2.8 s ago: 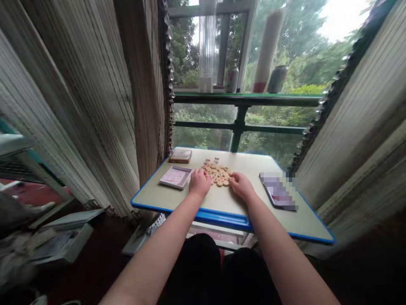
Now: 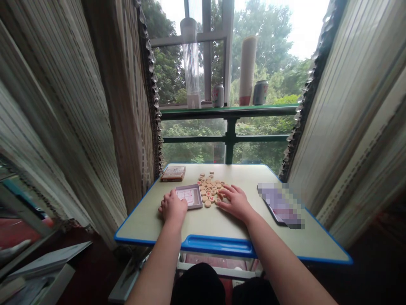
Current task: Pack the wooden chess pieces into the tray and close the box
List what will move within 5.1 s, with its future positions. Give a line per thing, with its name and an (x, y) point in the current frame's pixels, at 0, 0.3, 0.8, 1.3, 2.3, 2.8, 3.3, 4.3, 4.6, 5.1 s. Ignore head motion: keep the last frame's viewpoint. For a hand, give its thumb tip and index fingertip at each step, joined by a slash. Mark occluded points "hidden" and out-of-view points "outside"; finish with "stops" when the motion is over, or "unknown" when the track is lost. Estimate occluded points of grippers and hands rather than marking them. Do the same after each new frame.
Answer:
shallow box tray with red-grid paper: (187, 198) (186, 201) (193, 204) (201, 210) (209, 214) stops
left hand: (181, 199)/(175, 190) (173, 203)/(177, 193) (177, 207)/(183, 198) (186, 203)/(188, 205) (199, 184)/(201, 181) (204, 197)/(204, 199) (206, 187)/(207, 190) (207, 190)/(208, 192) stops
right hand: (217, 201)/(219, 193) (222, 198)/(219, 194) (211, 201)/(206, 200) (217, 198)/(215, 198) (226, 186)/(224, 189) (220, 191)/(218, 193) (232, 183)/(231, 185) (235, 189)/(227, 190) (231, 184)/(225, 185) (229, 184)/(226, 186)

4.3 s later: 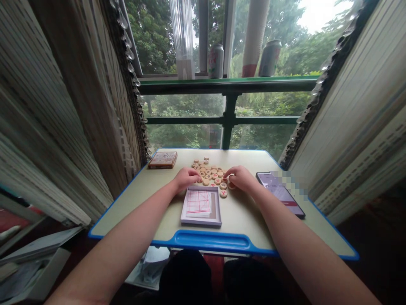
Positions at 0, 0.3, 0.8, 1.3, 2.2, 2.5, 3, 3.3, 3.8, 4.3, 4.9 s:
left hand: (201, 178)/(202, 181) (203, 180)/(203, 181) (203, 181)/(203, 181) (203, 181)/(203, 181) (203, 185)/(202, 186) (203, 186)/(200, 188) (203, 185)/(201, 186) (198, 168)/(201, 166) (197, 171)/(198, 171) (195, 171)/(195, 173) (194, 173)/(193, 175)
right hand: (233, 177)/(224, 178) (228, 171)/(221, 172) (226, 172)/(223, 173) (229, 172)/(227, 170) (232, 178)/(232, 179) (230, 175)/(229, 173) (237, 171)/(230, 170) (224, 171)/(221, 171) (221, 173)/(222, 175) (226, 172)/(222, 174) (225, 173)/(222, 174)

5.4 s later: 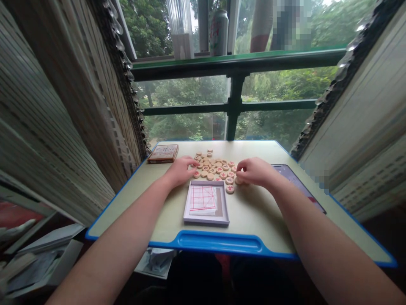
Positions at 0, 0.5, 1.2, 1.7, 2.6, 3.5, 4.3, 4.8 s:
left hand: (195, 168)/(200, 166) (204, 174)/(202, 174) (203, 170)/(202, 171) (203, 172)/(203, 169) (204, 169)/(203, 171) (206, 172)/(204, 173) (203, 173)/(208, 171) (207, 172)/(206, 175)
right hand: (239, 174)/(238, 175) (242, 181)/(239, 177) (249, 182)/(241, 174) (250, 183)/(244, 167) (239, 172)/(237, 175) (240, 168)/(237, 171) stops

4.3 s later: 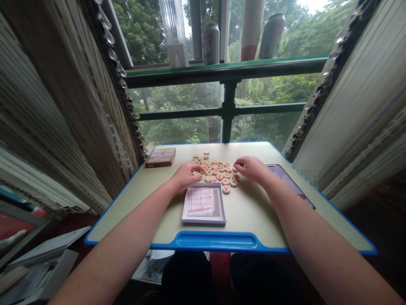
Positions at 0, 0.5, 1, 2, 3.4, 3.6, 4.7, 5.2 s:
left hand: (200, 175)/(204, 173) (204, 174)/(203, 177) (203, 174)/(202, 175) (198, 169)/(201, 165) (197, 168)/(202, 168) (203, 169)/(206, 166) (205, 175)/(205, 173) (205, 174)/(205, 173)
right hand: (236, 165)/(234, 169) (236, 167)/(234, 169) (235, 167)/(233, 169) (216, 172)/(214, 175) (212, 175)/(211, 174) (214, 172)/(214, 177) (218, 168)/(218, 173) (216, 173)/(216, 178)

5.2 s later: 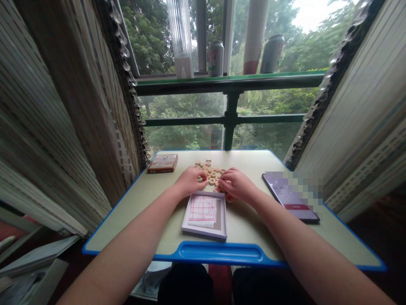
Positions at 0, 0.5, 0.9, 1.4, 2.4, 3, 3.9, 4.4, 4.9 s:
round wooden chess piece with red character: hidden (215, 178) (216, 178) (206, 204) (206, 207) (200, 204) (198, 203) stops
left hand: (207, 181)/(207, 181) (217, 181)/(213, 176) (208, 175)/(208, 175) (200, 187)/(200, 189) (206, 190)/(198, 187) (197, 191)/(191, 191) (196, 199)/(196, 197) stops
right hand: (218, 181)/(219, 186) (216, 181)/(214, 179) (216, 182)/(215, 182) (210, 203)/(209, 203) (207, 207)/(207, 207) (207, 202)/(202, 204) (204, 206)/(195, 203) (205, 207)/(198, 206) (202, 209)/(194, 209)

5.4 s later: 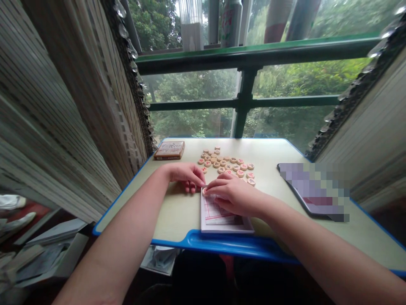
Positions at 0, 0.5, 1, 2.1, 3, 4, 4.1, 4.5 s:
left hand: (206, 188)/(205, 187) (206, 188)/(204, 186) (211, 163)/(208, 168) (206, 156)/(199, 144) (211, 164)/(207, 156) (195, 165)/(204, 161) (198, 165)/(204, 162) (204, 165)/(203, 162)
right hand: (218, 199)/(203, 197) (222, 189)/(212, 193) (242, 164)/(237, 168) (244, 157)/(242, 152) (235, 165)/(231, 162) (234, 170)/(230, 171) (235, 170)/(230, 171) (257, 160)/(248, 159)

